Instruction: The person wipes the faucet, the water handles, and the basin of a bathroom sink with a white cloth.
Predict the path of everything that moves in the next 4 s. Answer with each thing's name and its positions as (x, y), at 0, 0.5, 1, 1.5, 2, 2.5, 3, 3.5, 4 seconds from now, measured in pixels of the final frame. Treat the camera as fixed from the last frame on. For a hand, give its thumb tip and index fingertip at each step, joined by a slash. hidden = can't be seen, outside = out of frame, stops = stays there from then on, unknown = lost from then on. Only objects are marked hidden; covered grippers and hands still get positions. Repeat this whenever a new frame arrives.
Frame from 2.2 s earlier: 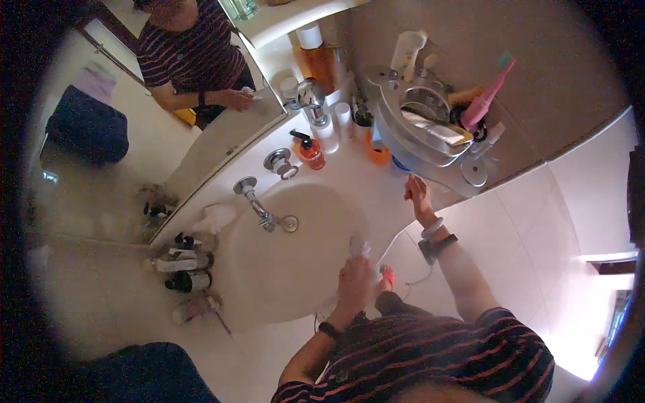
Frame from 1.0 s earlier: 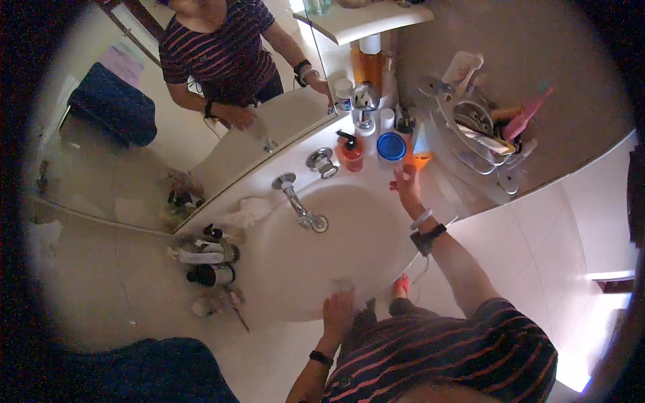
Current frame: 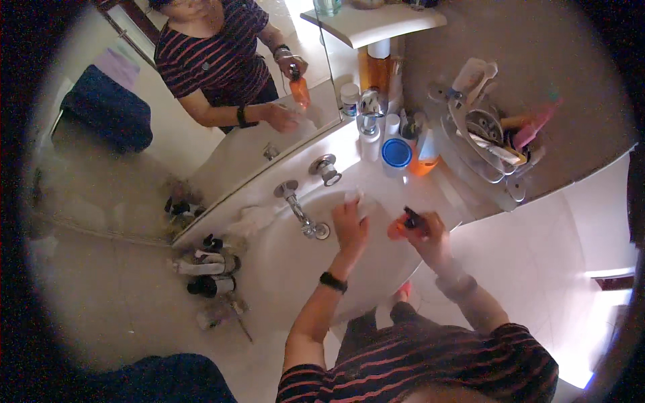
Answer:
white wiping cloth: (354, 199) (366, 172) (351, 174) (426, 215) (423, 231) (349, 304) (279, 305) (307, 308) (284, 324)
orange soap pump bottle: (406, 226) (417, 251) (432, 261) (455, 258) (456, 214) (367, 176) (362, 154) (356, 160) (356, 160)
left hand: (366, 215)/(357, 197) (372, 184)/(367, 165) (362, 185)/(350, 173) (424, 220)/(424, 206) (423, 252)/(427, 227) (361, 314)/(357, 297) (298, 314)/(280, 299) (325, 313)/(305, 303) (295, 318)/(274, 317)
right hand: (405, 227)/(414, 216) (422, 258)/(428, 241) (439, 268)/(446, 253) (462, 266)/(468, 250) (458, 218)/(466, 206) (366, 174)/(377, 170) (358, 145)/(370, 131) (302, 273)/(298, 263) (228, 322)/(212, 296)

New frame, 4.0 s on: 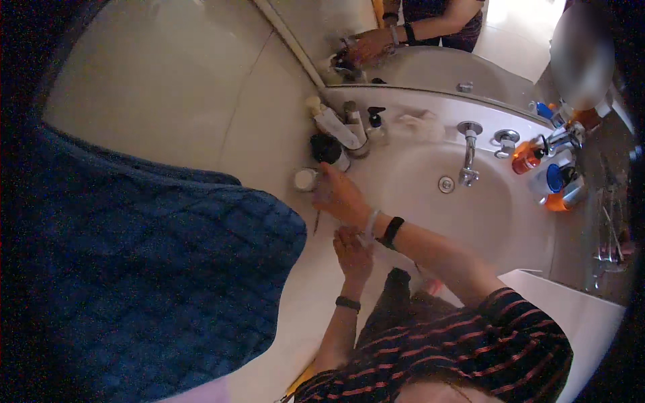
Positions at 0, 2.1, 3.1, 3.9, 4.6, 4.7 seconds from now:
white wiping cloth: (356, 238) (373, 183) (390, 145) (369, 209) (366, 229) (365, 228)
clear bottle with black pump: (377, 124) (377, 128) (441, 181) (404, 161) (382, 122) (382, 122)
left hand: (371, 240)/(352, 226) (379, 197)/(368, 176) (401, 148)/(384, 136) (376, 226)/(376, 207) (374, 243)/(365, 225) (374, 242)/(365, 225)
right hand: (318, 199)/(325, 164) (377, 145)/(387, 128) (423, 196)/(430, 180) (395, 171)/(402, 157) (371, 152)/(374, 138) (364, 161)/(364, 147)

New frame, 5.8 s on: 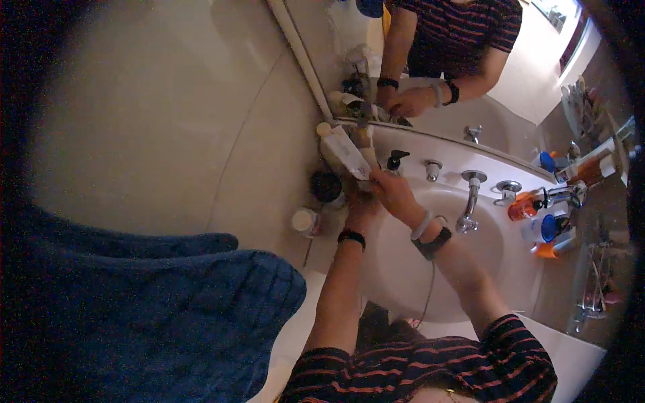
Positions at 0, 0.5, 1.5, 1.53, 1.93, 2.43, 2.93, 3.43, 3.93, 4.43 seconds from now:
white wiping cloth: (361, 195) (372, 203) (371, 255) (375, 252) (371, 257) (371, 256) (372, 251) (375, 248) (410, 182) hidden
crumpled white rag: (442, 224) (442, 224) (442, 224) (442, 224) (431, 226) (427, 237) (440, 164) (433, 163) (424, 157) (427, 168)
left hand: (381, 182)/(373, 171) (387, 218)/(377, 197) (382, 275)/(374, 249) (382, 275)/(374, 250) (377, 277)/(372, 251) (374, 273)/(370, 249) (377, 270)/(373, 245) (383, 264)/(379, 238) (415, 205)/(419, 183) (445, 203)/(446, 191)
right hand: (374, 184)/(374, 176) (372, 179)/(372, 167) (397, 195)/(408, 178) (403, 202)/(411, 186) (430, 235)/(435, 222) (427, 244)/(428, 233) (441, 168)/(441, 156) (440, 173)/(434, 159) (434, 169)/(435, 159) (438, 177)/(436, 167)

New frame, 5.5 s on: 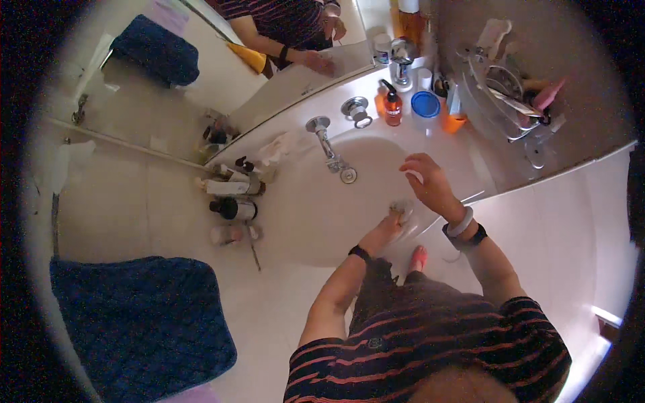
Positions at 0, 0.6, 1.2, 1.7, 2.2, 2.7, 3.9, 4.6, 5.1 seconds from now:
white wiping cloth: (403, 213) (372, 223) (418, 170) (345, 209) (369, 186) (331, 169) (347, 190) (350, 192) (353, 188)
left hand: (401, 227)/(405, 211) (368, 235)/(372, 220) (409, 176)/(401, 163) (353, 223)/(351, 207) (376, 199)/(370, 184) (332, 184)/(329, 169) (336, 188)/(345, 182) (345, 197)/(343, 189) (354, 187)/(349, 187)
right hand: (410, 172)/(406, 165) (411, 159)/(409, 153) (430, 163)/(427, 155) (408, 206)/(405, 202) (411, 205)/(407, 201) (408, 203)/(404, 197) (376, 157)/(372, 151) (356, 182)/(353, 185) (354, 188)/(350, 192)

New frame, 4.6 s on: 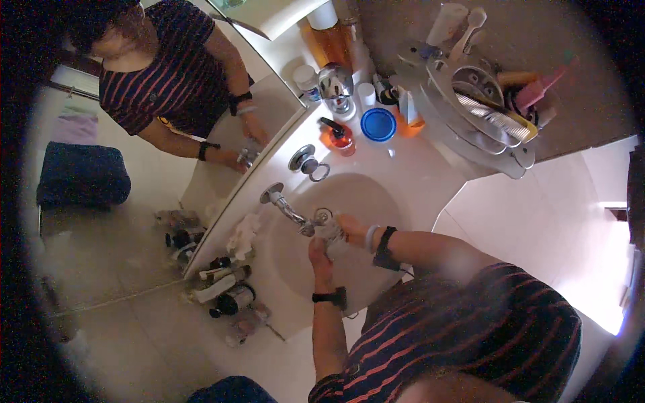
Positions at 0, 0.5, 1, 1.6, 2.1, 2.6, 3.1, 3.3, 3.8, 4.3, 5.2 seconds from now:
white wiping cloth: (330, 232) (330, 227) (338, 231) (323, 226) (331, 233) (341, 235) (327, 239) (350, 225) (341, 250) (315, 274) (279, 192)
left hand: (327, 241)/(321, 232) (332, 226)/(326, 226) (323, 221)/(332, 220) (319, 222)/(330, 216) (323, 218)/(322, 215) (332, 232)/(333, 221) (333, 232)/(334, 227) (363, 233)/(346, 220) (345, 249)/(337, 241) (322, 280)/(310, 269) (288, 195)/(271, 182)
right hand: (331, 220)/(329, 223) (331, 225)/(329, 231) (339, 214)/(336, 218) (319, 229)/(326, 232) (328, 231)/(330, 222) (328, 222)/(327, 223) (314, 229)/(315, 230) (336, 216)/(340, 222) (338, 233)/(337, 236) (328, 175)/(329, 180) (346, 211)/(345, 215)

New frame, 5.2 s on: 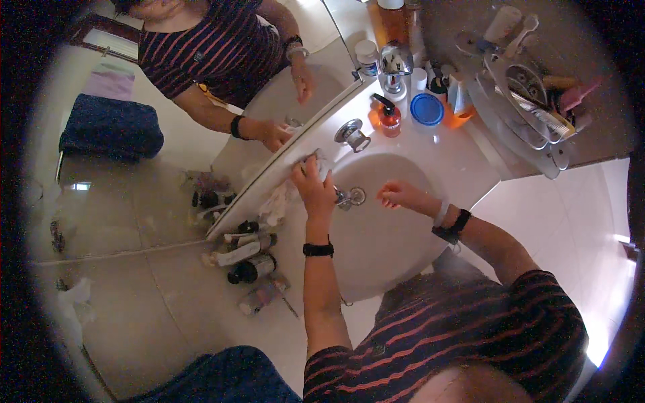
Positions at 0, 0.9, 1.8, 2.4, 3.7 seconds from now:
white wiping cloth: (319, 164) (323, 220) (352, 188) (344, 217) (394, 214)
left hand: (328, 169)/(313, 153) (331, 222)/(321, 207) (351, 196)/(354, 187) (344, 234)/(345, 227) (391, 235)/(388, 228)
right hand: (383, 192)/(380, 196) (395, 203)/(392, 206) (413, 204)/(410, 208) (426, 207)/(424, 212) (444, 209)/(440, 213)

